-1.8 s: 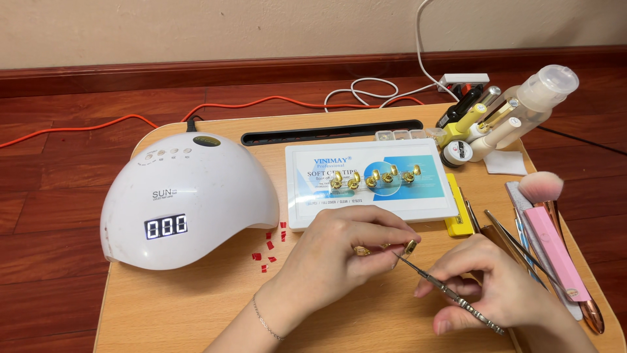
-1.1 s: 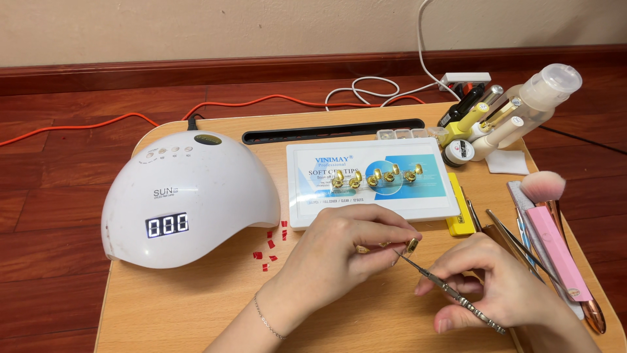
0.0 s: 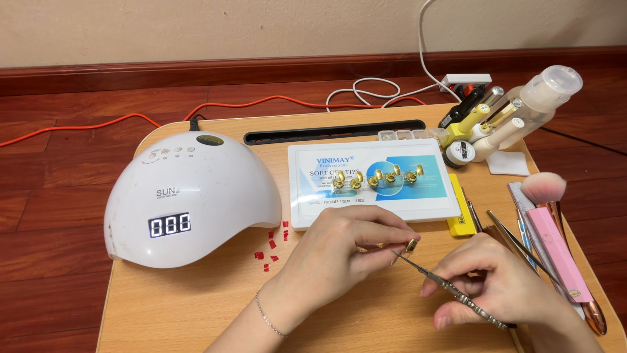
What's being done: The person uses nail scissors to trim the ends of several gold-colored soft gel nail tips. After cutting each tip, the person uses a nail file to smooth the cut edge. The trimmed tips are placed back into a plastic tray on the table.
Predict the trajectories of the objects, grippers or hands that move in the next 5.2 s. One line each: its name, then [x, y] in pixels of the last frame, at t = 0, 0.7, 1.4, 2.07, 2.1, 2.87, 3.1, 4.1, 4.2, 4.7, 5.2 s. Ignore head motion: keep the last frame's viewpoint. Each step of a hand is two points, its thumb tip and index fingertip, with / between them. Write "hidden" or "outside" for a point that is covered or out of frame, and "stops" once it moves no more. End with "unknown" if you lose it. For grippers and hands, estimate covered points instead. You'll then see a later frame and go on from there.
ornate metal nail scissors: [453, 290] [451, 278] [421, 284] stops
gold nail tip on holder: [410, 246] [405, 231] [401, 224] [398, 223] [399, 223] [395, 221] stops
left hand: [399, 251]/[416, 239] [401, 232]/[404, 227] [392, 226]/[399, 218] [390, 224]/[397, 216] stops
right hand: [430, 327]/[424, 299] [425, 319]/[418, 284] [396, 315]/[398, 295] [398, 314]/[401, 296] [398, 314]/[401, 296] [392, 303]/[411, 300] [407, 317]/[399, 296] [404, 321]/[402, 296] [403, 320]/[403, 295] [400, 317]/[403, 295] [398, 316]/[402, 295]

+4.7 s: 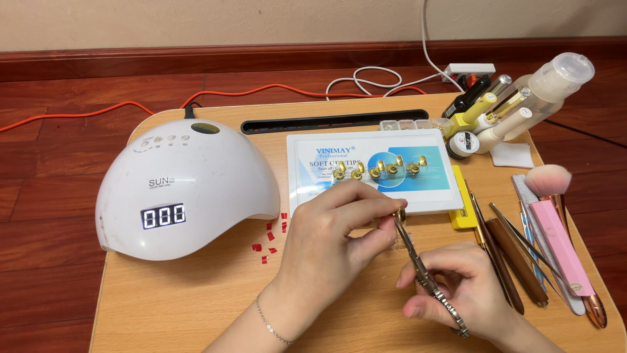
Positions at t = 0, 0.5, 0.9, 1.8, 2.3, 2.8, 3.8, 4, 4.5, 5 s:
ornate metal nail scissors: [426, 277] [425, 278] [425, 277] [449, 276] [455, 264] [463, 240] [561, 238] [537, 242] [523, 240] [530, 250]
gold nail tip on holder: [401, 215] [400, 215] [399, 214] [398, 212] [418, 247] [425, 235] [413, 238] stops
left hand: [395, 218]/[401, 207] [394, 218]/[399, 207] [393, 216]/[397, 208] [391, 213]/[401, 202] [409, 249]/[422, 216] [388, 204]/[387, 166] [386, 239]/[385, 228] [385, 238]/[383, 227] [377, 237]/[376, 225] [388, 250]/[387, 238]
right hand: [402, 312]/[404, 290] [400, 311]/[404, 290] [400, 309]/[407, 290] [406, 298]/[409, 258] [415, 266]/[415, 237] [432, 251]/[428, 225] [560, 255]/[562, 234] [540, 263]/[540, 245] [530, 250]/[530, 243] [566, 195]/[573, 193]

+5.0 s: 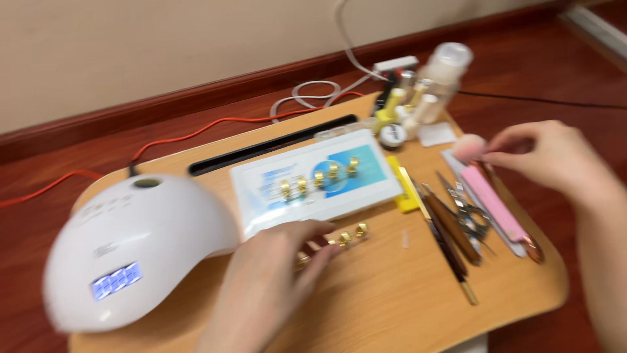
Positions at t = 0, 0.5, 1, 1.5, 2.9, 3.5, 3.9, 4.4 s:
gold nail tip on holder: hidden [305, 259] [305, 259] [305, 259] hidden [306, 261] [301, 264] [301, 229]
pink nail buffer block: [493, 203] [510, 184] [520, 191] [522, 204] [495, 233] stops
gray OPI nail file: [479, 203] [479, 203] [479, 203] [485, 208] [491, 202] [392, 273] [378, 265] [358, 188]
left hand: [338, 249]/[339, 239] [323, 258]/[326, 242] [326, 258]/[331, 239] [329, 258]/[336, 244] [314, 247]/[311, 248] [311, 268]/[306, 260] [296, 270]/[298, 262] [306, 235]/[316, 225]
right hand: [484, 159]/[490, 156] [476, 217]/[495, 189] [507, 221]/[501, 188] [494, 256]/[509, 243] [529, 244]/[528, 239] [453, 258]/[433, 260] [418, 270]/[403, 244] [408, 215]/[395, 205]

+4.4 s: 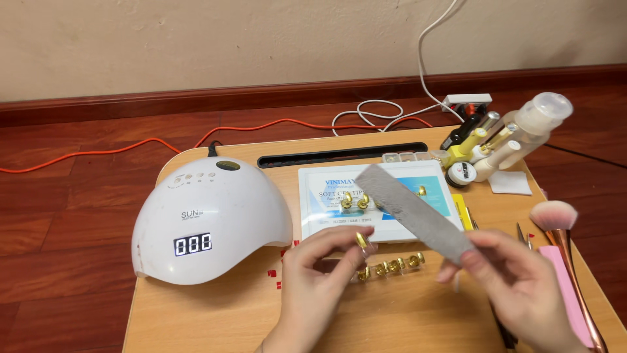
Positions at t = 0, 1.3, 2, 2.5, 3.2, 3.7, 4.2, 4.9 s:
gold nail tip on holder: [362, 242] [365, 266] [371, 269] [370, 266] [371, 269] [376, 273] stops
gray OPI nail file: [418, 216] [421, 269] [406, 280] [421, 269] [413, 278] [427, 271] [435, 265] [414, 281]
left hand: [359, 248]/[371, 241] [345, 280]/[374, 259] [372, 270]/[381, 261] [352, 286]/[381, 264] [374, 276]/[384, 269] [365, 283]/[387, 270] [360, 284]/[385, 266] [381, 279]/[386, 274]
right hand: [467, 256]/[453, 242] [479, 253]/[454, 246] [460, 258]/[438, 253] [468, 238]/[452, 240] [470, 253]/[445, 248] [483, 246]/[455, 244] [484, 234]/[459, 238] [474, 257]/[445, 250]

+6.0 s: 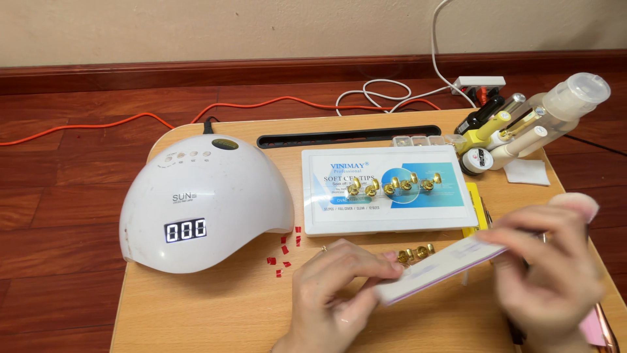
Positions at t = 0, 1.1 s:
gray OPI nail file: [451, 265] [427, 276]
left hand: [372, 280]/[395, 274] [356, 293]/[394, 273]
right hand: [505, 229]/[481, 234] [487, 244]/[464, 242]

